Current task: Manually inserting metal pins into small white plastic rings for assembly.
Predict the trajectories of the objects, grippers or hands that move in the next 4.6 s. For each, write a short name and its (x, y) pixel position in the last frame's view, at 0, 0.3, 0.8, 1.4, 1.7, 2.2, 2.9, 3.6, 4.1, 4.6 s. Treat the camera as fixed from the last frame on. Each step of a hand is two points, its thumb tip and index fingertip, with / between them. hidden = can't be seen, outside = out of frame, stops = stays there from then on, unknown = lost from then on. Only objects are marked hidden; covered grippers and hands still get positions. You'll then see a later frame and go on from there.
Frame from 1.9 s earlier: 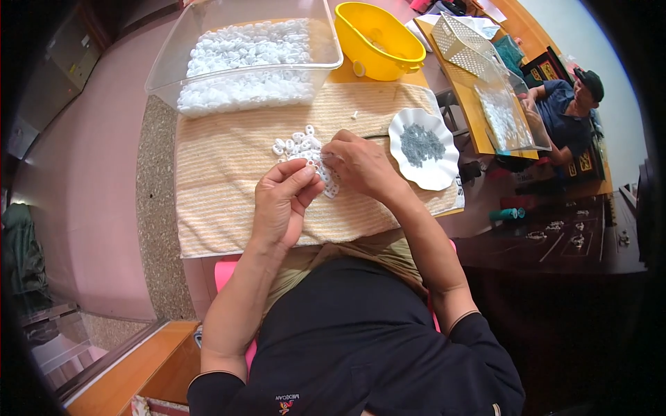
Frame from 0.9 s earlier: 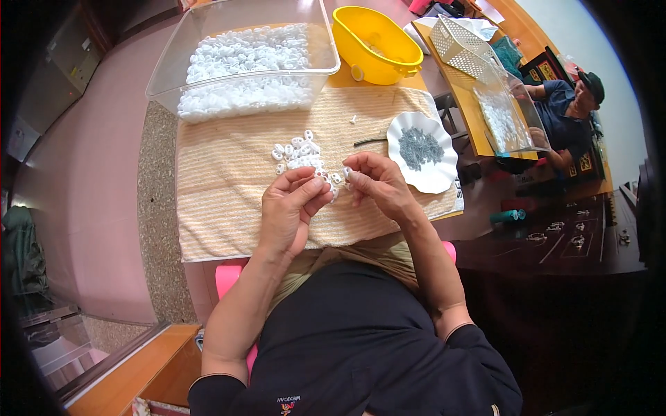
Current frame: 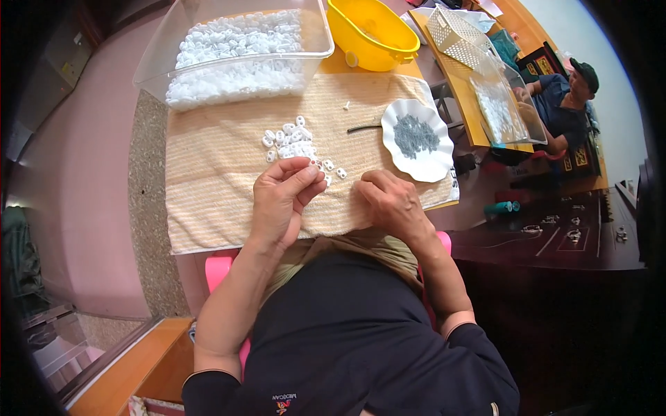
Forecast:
small white plastic ring piece: (316, 165) (319, 167) (320, 167) (327, 174) (331, 178) (334, 180) (339, 185) stops
left hand: (310, 169)/(307, 162) (312, 171)/(310, 164) (316, 172)/(314, 164) (325, 177)/(323, 169) (327, 181)/(326, 172) (330, 184)/(330, 176) (337, 189)/(336, 180) stops
right hand: (370, 194)/(363, 185) (367, 199)/(360, 189) (362, 200)/(356, 191) (359, 190)/(358, 175) (361, 189)/(357, 174) (358, 191)/(353, 173) stops

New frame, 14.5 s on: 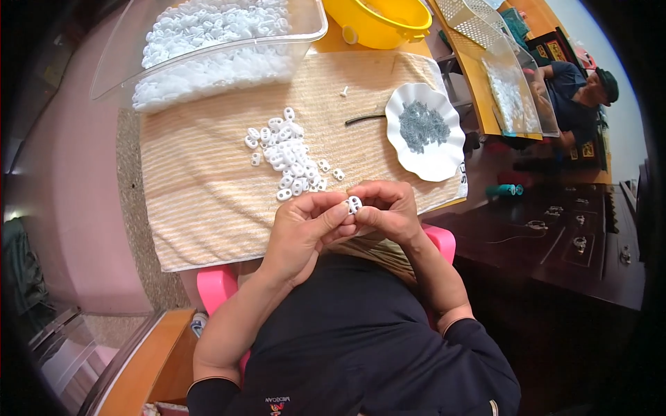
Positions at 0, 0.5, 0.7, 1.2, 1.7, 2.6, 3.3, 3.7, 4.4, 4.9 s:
small white plastic ring piece: (349, 205) (347, 209) (349, 210) (349, 209) (351, 210) (354, 210) (367, 184) hidden hidden hidden
white two-hole plastic ring: (354, 204) (353, 208) (354, 208) (354, 207) (355, 208) (356, 209) (368, 184) hidden hidden hidden
left hand: (340, 206)/(346, 199) (339, 211)/(344, 203) (339, 212)/(344, 203) (342, 212)/(346, 202) (346, 210)/(341, 210) (351, 212)/(348, 212) (346, 204)/(352, 195) (355, 213)/(358, 203) (367, 223)/(367, 212) (364, 221)/(365, 210)
right hand: (359, 214)/(349, 193) (355, 217)/(347, 198) (355, 218)/(347, 199) (357, 217)/(348, 199) (357, 220)/(349, 197) (357, 224)/(349, 203) (368, 188)/(368, 179) (436, 67)/(438, 56) (341, 130)/(338, 120) (331, 168)/(332, 158)

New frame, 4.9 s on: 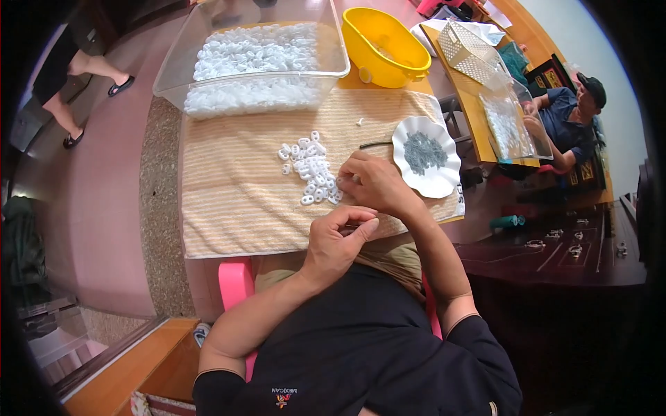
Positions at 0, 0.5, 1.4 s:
white two-hole plastic ring: (344, 187) (346, 196) (353, 205)
left hand: (373, 224)/(374, 216) (347, 200)/(345, 193) (356, 208)/(356, 200)
right hand: (346, 183)/(347, 175) (358, 199)/(348, 189) (361, 200)/(358, 194)

